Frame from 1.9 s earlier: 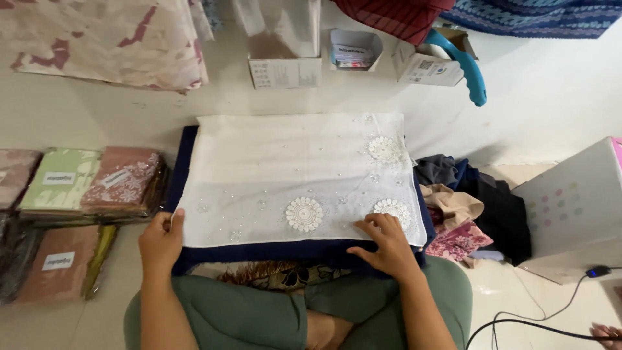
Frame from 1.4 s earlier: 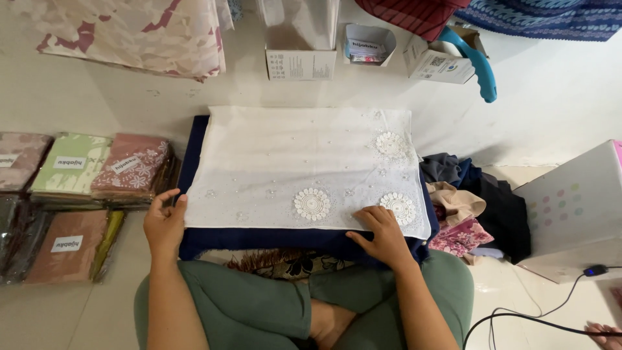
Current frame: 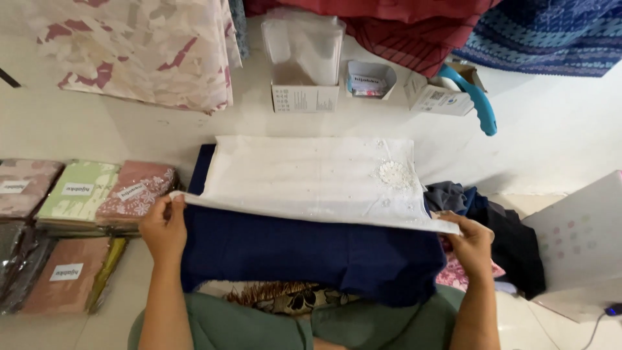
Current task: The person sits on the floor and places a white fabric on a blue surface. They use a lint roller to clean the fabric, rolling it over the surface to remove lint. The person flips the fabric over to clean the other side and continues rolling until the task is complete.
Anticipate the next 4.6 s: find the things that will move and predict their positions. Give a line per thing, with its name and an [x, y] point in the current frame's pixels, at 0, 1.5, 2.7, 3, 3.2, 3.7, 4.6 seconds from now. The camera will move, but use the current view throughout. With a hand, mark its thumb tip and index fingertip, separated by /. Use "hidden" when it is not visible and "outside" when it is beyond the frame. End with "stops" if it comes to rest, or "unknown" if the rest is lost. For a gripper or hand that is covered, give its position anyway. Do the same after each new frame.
white embroidered fabric: [311, 187] [310, 175] [316, 334] [320, 331] [321, 334] [322, 330] [315, 216]
left hand: [181, 196]/[182, 200] [222, 154]/[216, 152] [181, 313]/[170, 305] [181, 314]/[170, 309] [174, 305]/[167, 303] [191, 290]/[186, 288] [202, 130]/[197, 138]
right hand: [440, 232]/[439, 221] [404, 162]/[408, 154] [442, 298]/[449, 287] [455, 300]/[462, 293] [465, 298]/[468, 286] [451, 299]/[446, 283] [432, 141]/[434, 134]

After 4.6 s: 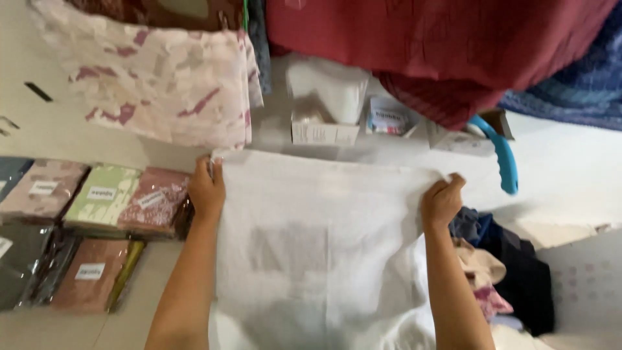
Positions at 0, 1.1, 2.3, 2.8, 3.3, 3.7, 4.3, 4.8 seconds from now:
white embroidered fabric: [323, 253] [325, 265] [322, 275] [322, 275] [322, 275] [322, 275] [322, 275] [322, 288]
blue-handled lint roller: [494, 138] [496, 137] [278, 210] [360, 284] [255, 263] [389, 285] [482, 208] [479, 145]
left hand: [217, 158]/[212, 165] [227, 250]/[217, 233] [233, 239]/[223, 221] [233, 243]/[220, 221] [230, 243]/[228, 225] [233, 246]/[230, 226] [238, 242]/[231, 221] [211, 242]/[209, 231]
right hand: [449, 182]/[452, 175] [501, 155]/[510, 142] [293, 230]/[285, 213] [380, 313]/[374, 292] [278, 273]/[263, 264] [417, 306]/[405, 290] [505, 248]/[515, 220] [558, 170]/[537, 156]

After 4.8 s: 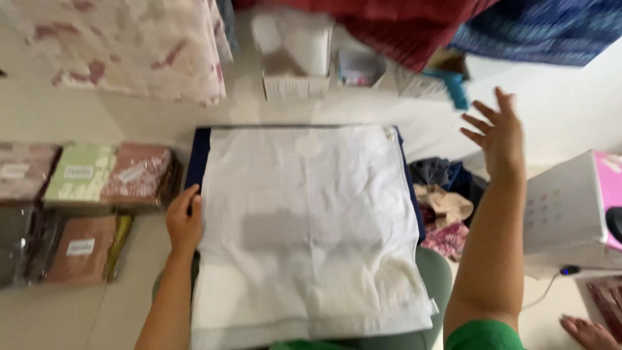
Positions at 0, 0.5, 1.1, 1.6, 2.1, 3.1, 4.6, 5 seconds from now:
white embroidered fabric: [309, 231] [309, 235] [307, 227] [308, 236] [308, 239] [308, 205] [298, 224] [306, 218]
left hand: [199, 199]/[197, 189] [212, 263]/[200, 268] [194, 261]/[194, 255] [208, 261]/[197, 268] [174, 252]/[176, 254] [175, 105]/[173, 106] [191, 219]/[181, 226] [223, 188]/[215, 171]
right hand: [511, 97]/[496, 89] [410, 261]/[415, 257] [412, 237]/[413, 236] [400, 269]/[403, 250] [423, 251]/[417, 243] [415, 106]/[411, 105] [392, 200]/[411, 186] [459, 86]/[480, 76]

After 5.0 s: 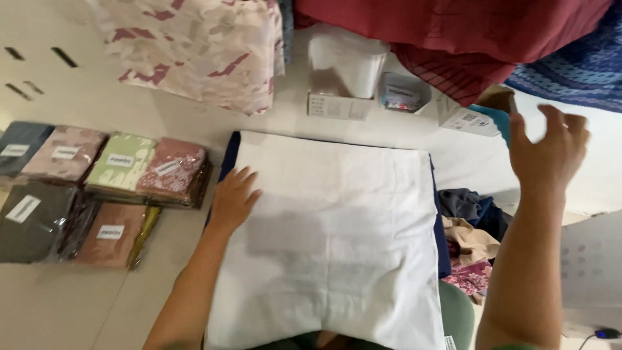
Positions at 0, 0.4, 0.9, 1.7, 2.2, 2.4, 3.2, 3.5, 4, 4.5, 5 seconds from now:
white embroidered fabric: [330, 238] [330, 238] [330, 238] [330, 238] [330, 238] [330, 238] [330, 238] [330, 238] [338, 240] [344, 226] [334, 234]
blue-handled lint roller: [496, 117] [503, 112] [272, 154] [323, 212] [345, 216] [425, 233] [371, 230] [474, 250] [562, 113] [532, 117] [532, 117]
left hand: [258, 192]/[253, 174] [260, 179]/[252, 160] [251, 178]/[250, 161] [251, 174]/[247, 160] [256, 202]/[254, 182] [257, 201]/[252, 181] [258, 200]/[255, 182] [262, 196]/[258, 178] [237, 207]/[227, 193] [240, 246]/[223, 246] [228, 249]/[224, 252]
right hand: [517, 122]/[541, 114] [504, 151]/[523, 133] [285, 170]/[283, 156] [356, 226]/[341, 212] [373, 225]/[358, 213] [465, 254]/[443, 234] [398, 239]/[380, 225] [504, 265]/[481, 246] [531, 138]/[546, 116] [461, 233]/[469, 235] [438, 273]/[441, 272]

